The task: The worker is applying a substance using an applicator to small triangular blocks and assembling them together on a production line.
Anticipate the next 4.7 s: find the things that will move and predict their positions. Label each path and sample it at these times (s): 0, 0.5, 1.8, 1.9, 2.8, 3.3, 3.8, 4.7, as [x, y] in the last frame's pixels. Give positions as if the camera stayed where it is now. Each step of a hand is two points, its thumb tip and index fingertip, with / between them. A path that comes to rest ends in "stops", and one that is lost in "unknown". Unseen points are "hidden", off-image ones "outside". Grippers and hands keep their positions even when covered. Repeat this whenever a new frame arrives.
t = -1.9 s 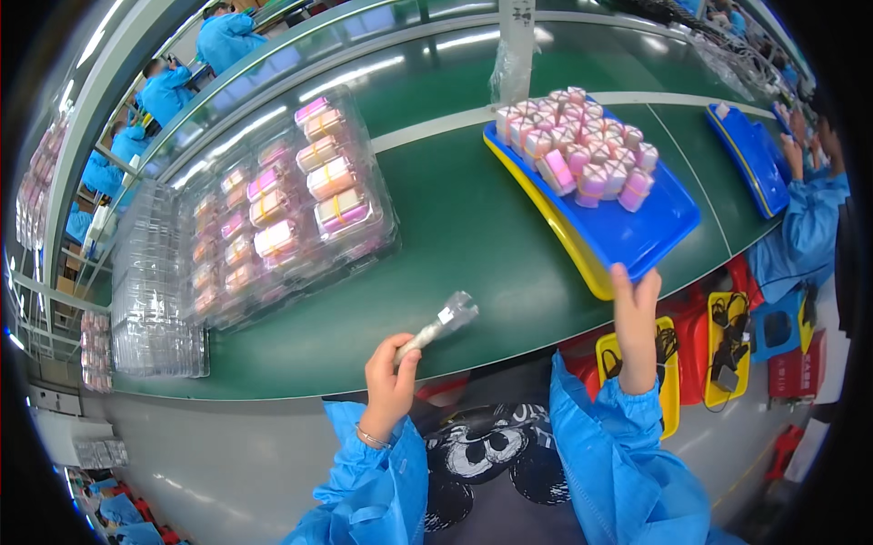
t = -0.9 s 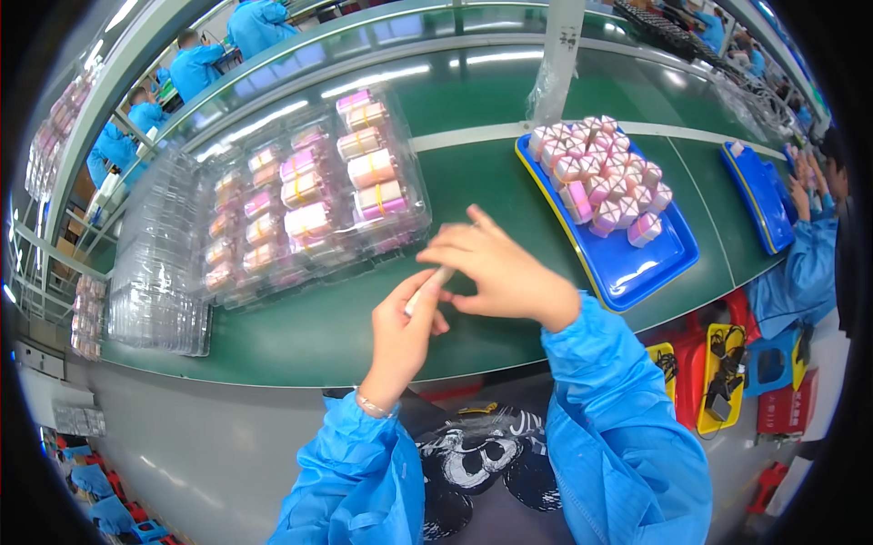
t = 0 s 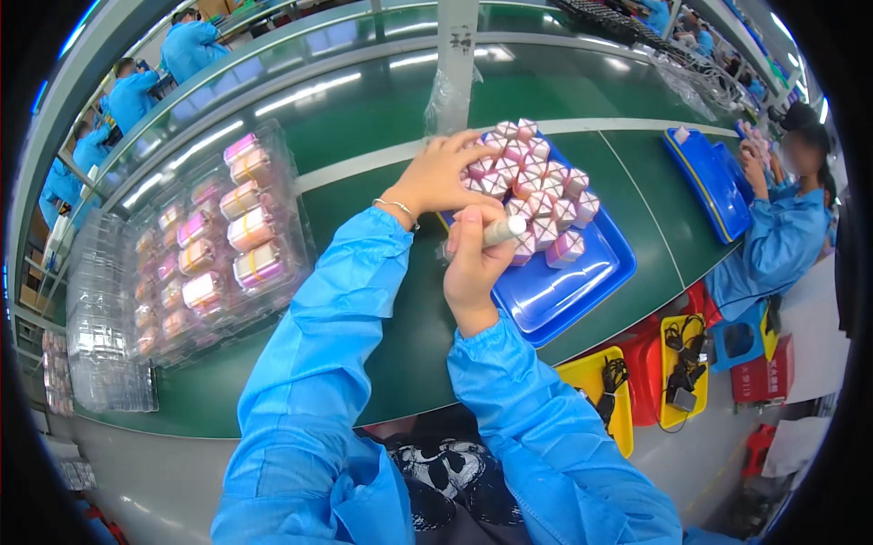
white-handled applicator tool: [488, 234] [489, 231] [483, 238] [481, 238] [498, 230] [410, 260] [424, 252] [415, 258]
banded bundle of triangular blocks: hidden hidden hidden hidden [414, 219] [375, 327] [368, 326] [356, 347]
banded bundle of triangular blocks: hidden hidden [389, 231] [389, 231] [379, 248] [372, 260] stops
left hand: [490, 206]/[496, 155] [501, 195]/[493, 155] [405, 218]/[379, 204] [406, 217]/[377, 202] [434, 238]/[405, 205] [386, 342]/[369, 315] [372, 332]/[360, 302] [327, 342]/[350, 333]
right hand: [472, 211]/[463, 220] [468, 211]/[461, 221] [474, 211]/[467, 220] [471, 212]/[463, 220] [472, 209]/[464, 215] [382, 249]/[382, 254] [403, 226]/[398, 242] [388, 235]/[388, 249]

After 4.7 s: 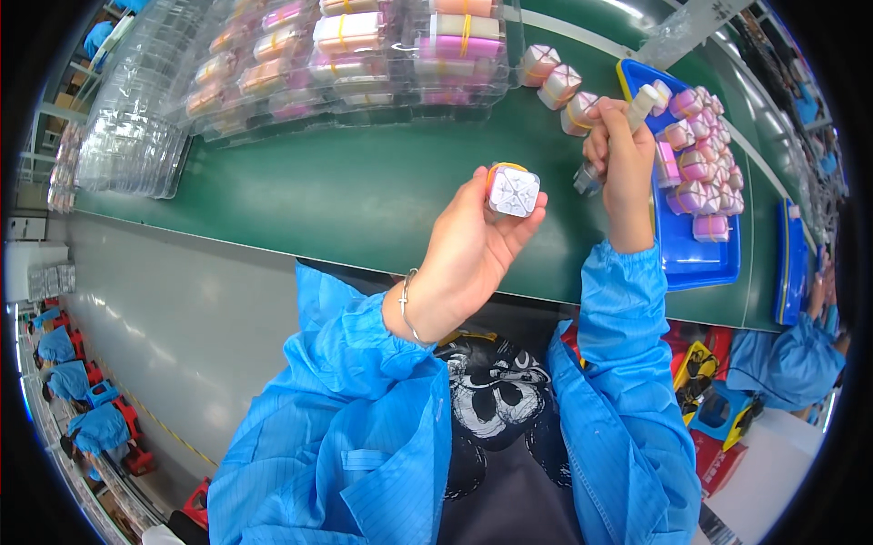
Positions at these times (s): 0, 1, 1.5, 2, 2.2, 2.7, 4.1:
white-handled applicator tool: [617, 139] [623, 138] [638, 151] [568, 159] [562, 167] [569, 177] [555, 181]
banded bundle of triangular blocks: [511, 191] [515, 183] [513, 199] [510, 201] [508, 203] [513, 208] [501, 208]
left hand: [477, 170]/[511, 172] [514, 209]/[502, 166] [540, 230]/[522, 188] [536, 230]/[519, 197] [538, 225]/[522, 198] [540, 222]/[523, 199] [536, 228]/[525, 187]
right hand: [605, 101]/[592, 113] [610, 102]/[596, 113] [652, 111]/[626, 126] [538, 135]/[525, 152] [525, 137]/[515, 151] [523, 142]/[520, 158] [519, 135]/[554, 189]

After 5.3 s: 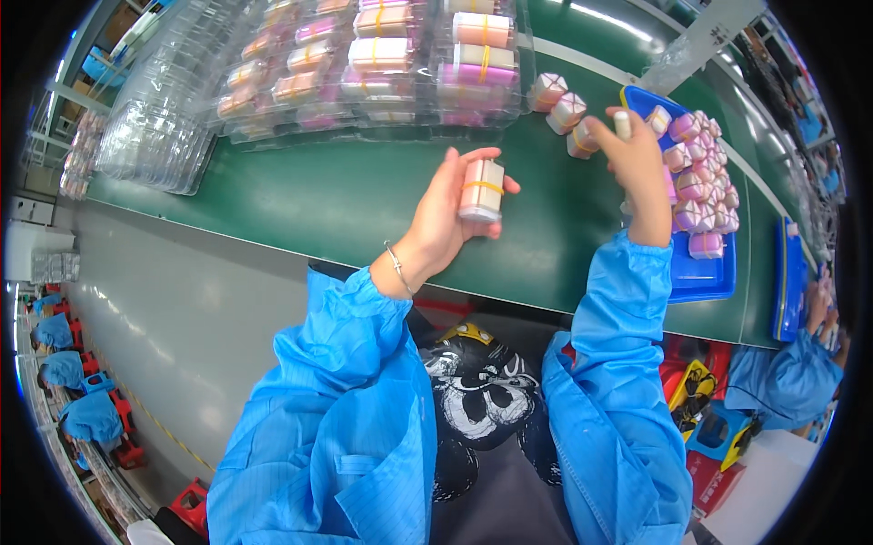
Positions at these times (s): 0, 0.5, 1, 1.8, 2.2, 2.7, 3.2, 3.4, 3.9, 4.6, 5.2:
white-handled applicator tool: [623, 157] [609, 172] [601, 183] [577, 170] [575, 171] [640, 154] [590, 140] [598, 157] [608, 169] [599, 157] [588, 158]
banded bundle of triangular blocks: [482, 191] [452, 176] [427, 165] stops
banded bundle of triangular blocks: [584, 138] [546, 162] [528, 200] [528, 202] [528, 203] [530, 196] [503, 193] [455, 205] [354, 182] stops
banded bundle of triangular blocks: [566, 113] [566, 113] [566, 113] [566, 113] [566, 113] [566, 113] [566, 114] [559, 137] [528, 182] [543, 190] [542, 193]
left hand: [454, 148]/[500, 158] [476, 169]/[433, 158] [537, 234]/[521, 168] [553, 227]/[543, 185] [552, 228]/[543, 188] [546, 216]/[540, 181] [485, 176]/[502, 159] [460, 208]/[433, 168] [408, 207]/[372, 175] [560, 220]/[550, 186] [562, 220]/[551, 183]
right hand: [592, 115]/[603, 117] [559, 161]/[554, 140] [690, 119]/[644, 110] [565, 114]/[561, 163] [559, 119]/[560, 168] [675, 103]/[651, 106] [555, 118]/[570, 105] [556, 150]/[557, 126] [558, 159]/[545, 121] [599, 107]/[561, 114] [574, 104]/[569, 148]

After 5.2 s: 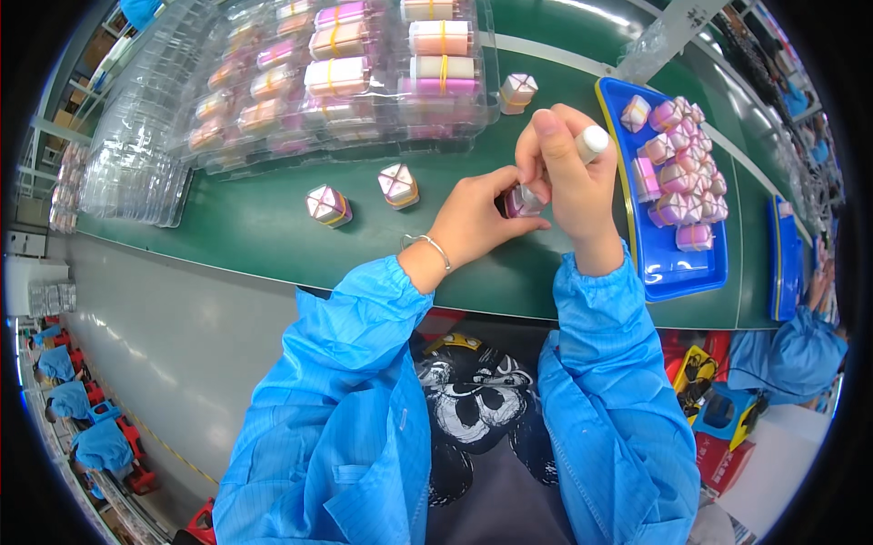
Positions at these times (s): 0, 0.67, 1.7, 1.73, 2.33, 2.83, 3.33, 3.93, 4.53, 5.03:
white-handled applicator tool: [559, 168] [576, 165] [576, 157] [579, 161] [611, 157] [592, 152] [603, 156] [548, 174] stops
banded bundle of triangular blocks: [518, 200] [519, 201] [432, 226] [425, 226] [387, 229] stops
banded bundle of triangular blocks: [516, 93] [516, 93] [529, 144] [527, 156] [510, 202] [512, 199] [508, 203] stops
left hand: [542, 226]/[529, 188] [541, 226]/[532, 171] [436, 209]/[439, 189] [440, 217]/[433, 193] [532, 243]/[509, 173] [539, 228]/[513, 181] [526, 230]/[519, 193] [534, 232]/[519, 196] [533, 235]/[519, 198] [526, 224]/[521, 193]
right hand: [541, 112]/[540, 158] [578, 108]/[569, 148] [530, 148]/[537, 124] [530, 160]/[534, 133] [600, 103]/[571, 98] [601, 101]/[573, 107] [627, 102]/[599, 106] [521, 118]/[503, 150] [521, 129]/[512, 165] [519, 125]/[523, 163]

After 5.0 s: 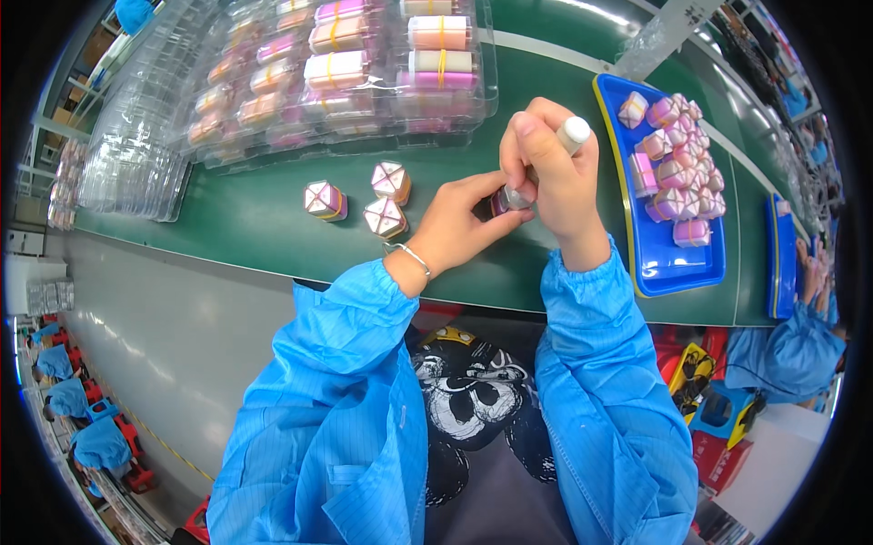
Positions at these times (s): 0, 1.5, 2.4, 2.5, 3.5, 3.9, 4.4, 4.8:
white-handled applicator tool: [543, 166] [577, 163] [674, 205] [678, 207] [668, 189] [686, 179] [590, 244] [650, 192]
banded bundle of triangular blocks: [502, 203] [504, 167] [497, 185] [497, 185] [422, 153] [386, 156] [415, 155] [415, 155]
banded bundle of triangular blocks: hidden hidden hidden hidden hidden [678, 153] [534, 219] [554, 227]
left hand: [523, 218]/[518, 187] [501, 182]/[496, 148] [491, 204]/[482, 152] [491, 204]/[483, 152] [435, 166]/[405, 127] [403, 162]/[375, 126] [463, 197]/[422, 151] [553, 251]/[553, 177]
right hand: [516, 117]/[520, 155] [529, 176]/[511, 134] [651, 196]/[663, 176] [656, 197]/[668, 177] [653, 183]/[673, 157] [664, 171]/[696, 155] [521, 230]/[550, 177] [630, 166]/[645, 169]

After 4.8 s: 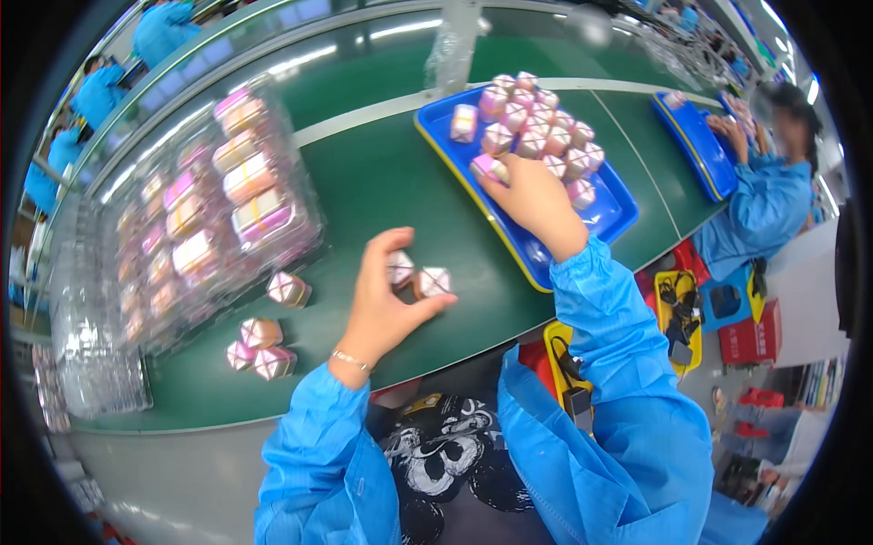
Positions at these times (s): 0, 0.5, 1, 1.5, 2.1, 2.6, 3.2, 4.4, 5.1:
white-handled applicator tool: [518, 188] [470, 238] [524, 141] [653, 191] [593, 200] [594, 205] [542, 152] [523, 201] [491, 267]
banded bundle of triangular blocks: [432, 283] [397, 261] [403, 259] hidden hidden hidden [401, 261] [401, 261] [384, 280]
pink banded bundle of triangular blocks: [488, 170] [439, 232] [430, 240] stops
bunch of pink and white block bundles: hidden hidden hidden hidden [549, 162] [553, 168] [471, 132] [435, 174] [413, 200]
left hand: [445, 302]/[407, 241] [424, 270]/[393, 245] [428, 272]/[398, 243] [476, 224]/[437, 149] [520, 185]/[549, 119] [528, 186]/[546, 137] [444, 172]/[422, 112] [436, 210]/[415, 159] [399, 297]/[376, 264]
right hand: [484, 179]/[504, 169] [449, 254]/[442, 214] [496, 140]/[507, 112] [607, 177]/[624, 150] [554, 205]/[565, 146] [558, 207]/[565, 152] [484, 172]/[467, 98] [471, 206]/[464, 158] [547, 180]/[495, 197]

